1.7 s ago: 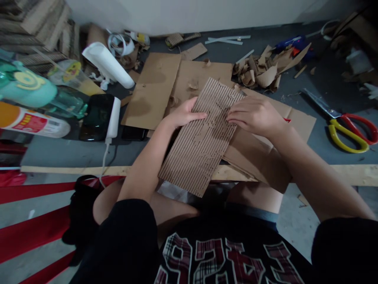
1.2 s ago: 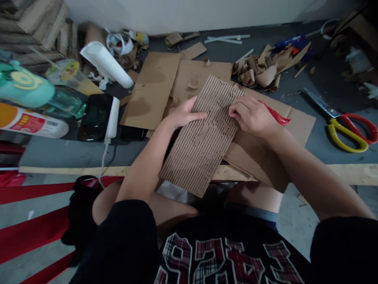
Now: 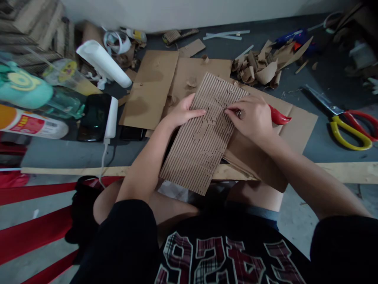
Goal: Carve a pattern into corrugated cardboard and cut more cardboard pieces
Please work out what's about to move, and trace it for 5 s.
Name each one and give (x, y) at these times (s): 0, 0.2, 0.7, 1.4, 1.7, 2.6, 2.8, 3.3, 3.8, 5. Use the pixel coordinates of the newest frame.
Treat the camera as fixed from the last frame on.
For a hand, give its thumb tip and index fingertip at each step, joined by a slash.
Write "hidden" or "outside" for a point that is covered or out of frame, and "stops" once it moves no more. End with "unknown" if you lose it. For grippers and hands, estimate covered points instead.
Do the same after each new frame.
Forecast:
right hand: (226, 110)/(227, 113) (226, 111)/(225, 114) (229, 105)/(221, 98) (217, 96)/(212, 95) (222, 96)/(215, 95) (221, 98)/(215, 95) (222, 97)/(217, 94) (221, 98)/(216, 96) (220, 98)/(213, 92) (222, 100)/(215, 92)

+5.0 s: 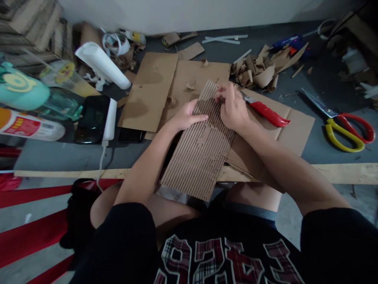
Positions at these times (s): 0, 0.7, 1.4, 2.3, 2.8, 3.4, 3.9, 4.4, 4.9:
right hand: (221, 103)/(215, 94) (221, 102)/(216, 96) (222, 101)/(216, 97) (223, 100)/(215, 97) (222, 100)/(215, 97) (221, 106)/(217, 104) (219, 101)/(217, 106) (221, 100)/(220, 106) (240, 79)/(231, 83)

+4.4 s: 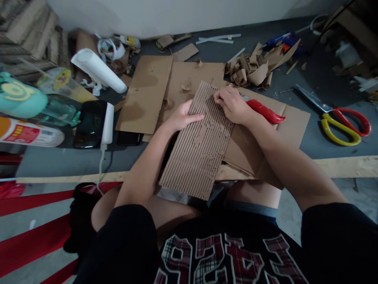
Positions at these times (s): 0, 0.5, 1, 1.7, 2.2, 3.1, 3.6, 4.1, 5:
ribbed corrugated cardboard piece: (198, 140) (201, 137) (201, 98) (197, 98) (194, 96) (192, 90) (192, 95) (192, 87) (213, 108)
red utility knife: (261, 110) (261, 110) (259, 105) (225, 113) (222, 114) (220, 113) (223, 116) (223, 110) (238, 106)
left hand: (205, 117)/(205, 105) (205, 116)/(204, 105) (185, 89)/(179, 84) (180, 90)/(179, 89) (180, 91)/(181, 92) (180, 90)/(180, 92) (181, 90)/(181, 92) (184, 90)/(185, 91) (200, 100)/(202, 100)
right hand: (216, 100)/(215, 105) (233, 78)/(225, 83) (246, 100)/(255, 96) (225, 114)/(219, 102) (223, 117)/(220, 111) (222, 113)/(220, 101) (221, 116)/(220, 109) (221, 113)/(222, 96) (231, 108)/(223, 104)

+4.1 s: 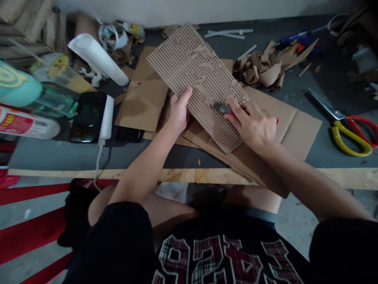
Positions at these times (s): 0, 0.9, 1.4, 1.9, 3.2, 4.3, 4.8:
ribbed corrugated cardboard piece: (200, 84) (220, 108) (215, 104) hidden (203, 72) (208, 85) (210, 82)
red utility knife: (235, 112) (252, 109) (241, 117) (239, 113) (240, 111) (244, 125) (240, 125)
left hand: (191, 87)/(191, 88) (207, 99)/(209, 99) (196, 92)/(197, 95) unknown
right hand: (229, 114)/(231, 96) (240, 109)/(232, 104) (226, 120)/(229, 104) (229, 114)/(232, 109) (232, 111)/(235, 104) (228, 118)/(224, 113) (234, 116)/(230, 117)

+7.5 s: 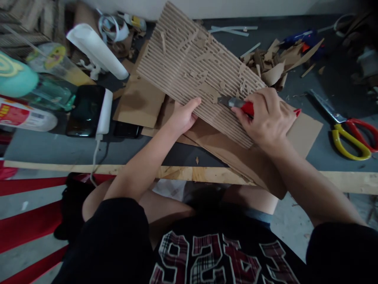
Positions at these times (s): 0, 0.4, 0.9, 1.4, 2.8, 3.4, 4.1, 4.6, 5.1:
ribbed corrugated cardboard piece: (202, 76) (216, 107) (223, 118) (222, 121) (202, 68) (208, 65) (211, 77) (213, 74) (219, 102)
red utility knife: (248, 108) (250, 118) (237, 126) (245, 124) (298, 89) (253, 101) (244, 108) (244, 105) (244, 113)
left hand: (200, 96)/(196, 95) (208, 110)/(202, 101) (211, 115)/(211, 108) (210, 119)/(211, 110) (202, 88)/(203, 90) (208, 93)/(211, 98) (212, 99)/(213, 102) (213, 100)/(215, 103) (217, 106)/(215, 111)
right hand: (232, 111)/(243, 104) (230, 124)/(235, 108) (236, 120)/(226, 122) (232, 123)/(224, 119) (281, 93)/(278, 63) (244, 109)/(241, 97) (237, 116)/(234, 104) (234, 116)/(234, 96) (229, 116)/(231, 103)

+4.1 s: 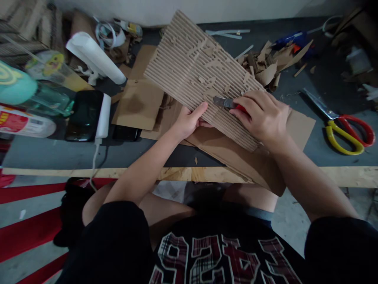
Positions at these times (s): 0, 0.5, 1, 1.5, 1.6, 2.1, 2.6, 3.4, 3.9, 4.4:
ribbed corrugated cardboard piece: (207, 79) (209, 76) (215, 102) (221, 109) (221, 109) (221, 112) (219, 105) (198, 81) (197, 69) (204, 81)
red utility knife: (239, 107) (240, 105) (240, 113) (237, 114) (245, 108) (237, 115) (247, 112) (257, 98) (253, 103) (258, 104)
left hand: (209, 100)/(210, 103) (210, 101)/(212, 104) (213, 107)/(212, 111) (221, 117)/(221, 120) (220, 116)/(219, 118) (219, 115)/(219, 117) (217, 113)/(216, 114) (184, 84)/(184, 90) unknown
right hand: (233, 115)/(230, 104) (230, 115)/(230, 96) (225, 116)/(227, 103) (234, 113)/(230, 107) (236, 109)/(232, 104) (232, 118)/(227, 111) (231, 112)/(226, 103) (238, 98)/(245, 94) (234, 102)/(242, 95) (240, 105)/(238, 91)

